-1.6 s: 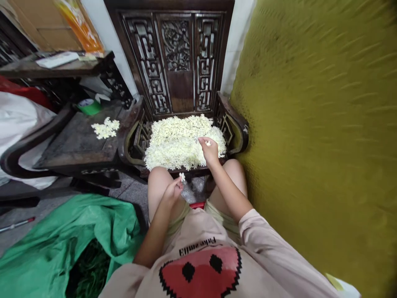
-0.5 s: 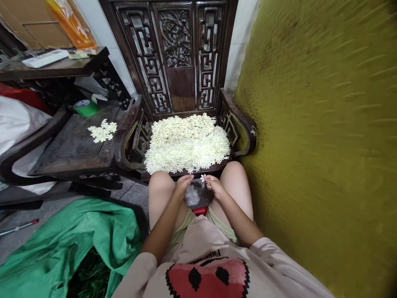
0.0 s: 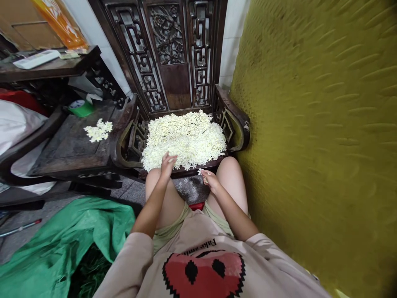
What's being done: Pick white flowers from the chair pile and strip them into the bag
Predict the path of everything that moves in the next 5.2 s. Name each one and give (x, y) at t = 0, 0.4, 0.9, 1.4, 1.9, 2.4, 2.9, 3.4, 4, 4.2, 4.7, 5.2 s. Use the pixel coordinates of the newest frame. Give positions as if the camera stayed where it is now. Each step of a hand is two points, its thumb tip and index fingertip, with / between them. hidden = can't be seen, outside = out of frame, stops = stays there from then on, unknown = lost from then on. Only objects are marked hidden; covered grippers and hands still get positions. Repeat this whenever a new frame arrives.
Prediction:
small white flower: (200, 171) (195, 177) (194, 177) (189, 176) (188, 177) (188, 178) (189, 180) (199, 174) (197, 172) (194, 176) (201, 173) (201, 174)
small bunch of white flowers: (208, 174) (204, 177) (203, 177) (199, 178) (197, 181) (198, 180) (198, 181) (209, 176) (206, 172) (203, 176) (204, 178) (205, 180)
left hand: (178, 159)/(177, 158) (194, 179)/(193, 178) (195, 179)/(193, 179) (189, 176)/(185, 178) (188, 176)/(186, 178) (189, 178)/(186, 181) (192, 179)/(188, 182) (184, 158)/(182, 161) (193, 173)/(191, 170) (195, 179)/(194, 177) (182, 153)/(181, 154) (199, 174)/(197, 170)
right hand: (201, 170)/(203, 174) (196, 177)/(197, 177) (193, 177)/(195, 177) (190, 175)/(190, 173) (189, 178)/(188, 175) (192, 178)/(190, 180) (190, 180)/(190, 182) (200, 173)/(201, 175) (198, 171)/(199, 173) (194, 176)/(196, 177) (198, 171)/(198, 175) (202, 169)/(199, 174)

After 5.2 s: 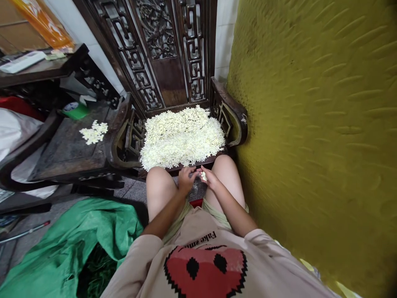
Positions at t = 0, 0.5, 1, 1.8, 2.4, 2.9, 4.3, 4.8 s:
small white flower: (200, 171) hidden hidden (192, 177) (190, 175) (191, 176) (194, 180) (194, 178)
small bunch of white flowers: (203, 176) (200, 184) (201, 183) (201, 182) (201, 181) hidden hidden hidden
left hand: (197, 171)/(195, 167) (197, 181)/(197, 179) (198, 182)/(199, 180) (194, 179)/(191, 175) (191, 177)/(188, 176) (192, 177)/(189, 176) (194, 177)/(193, 179) (193, 177)/(193, 178)
right hand: (200, 165)/(198, 171) (194, 170)/(194, 182) (197, 168)/(196, 181) (192, 176)/(194, 177) (196, 176)/(194, 174) (191, 176)/(193, 179) (195, 179)/(197, 180) (194, 177)/(195, 177)

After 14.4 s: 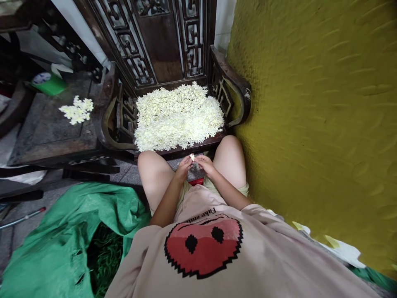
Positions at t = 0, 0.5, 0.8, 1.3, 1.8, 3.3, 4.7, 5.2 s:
left hand: (194, 158)/(193, 156) (192, 156)/(194, 159) (194, 158)/(195, 159) (193, 158)/(193, 161) (193, 159)/(193, 160) (189, 163)/(191, 164) (186, 158)/(189, 158) (185, 158)/(188, 159)
right hand: (194, 158)/(195, 159) (194, 159)/(192, 157) (195, 158)/(193, 158) (195, 158)/(193, 159) (195, 158)/(193, 159) (193, 162)/(194, 163) (190, 162)/(191, 163) (188, 163)/(188, 164)

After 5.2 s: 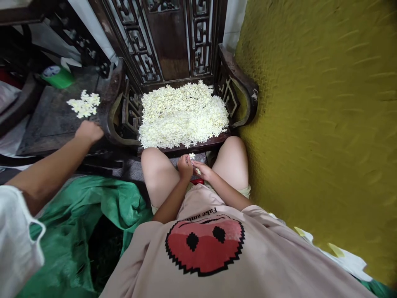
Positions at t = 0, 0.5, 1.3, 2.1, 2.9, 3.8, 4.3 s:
small white flower: (192, 156) (190, 155) (177, 149) (191, 132) (193, 136) (196, 140) (195, 141)
small bunch of white flowers: (198, 171) (198, 170) (198, 165) hidden hidden (197, 146) (197, 147)
left hand: (188, 157)/(190, 158) (187, 157)/(190, 157) (174, 150)/(175, 153) (190, 138)/(190, 142) (195, 138)/(195, 134) (196, 141)/(195, 141) (191, 138)/(193, 140)
right hand: (190, 161)/(190, 163) (190, 160)/(190, 163) (193, 151)/(192, 154) (195, 124)/(192, 126) (195, 133)/(194, 136) (196, 138)/(197, 142) (195, 139)/(195, 141)

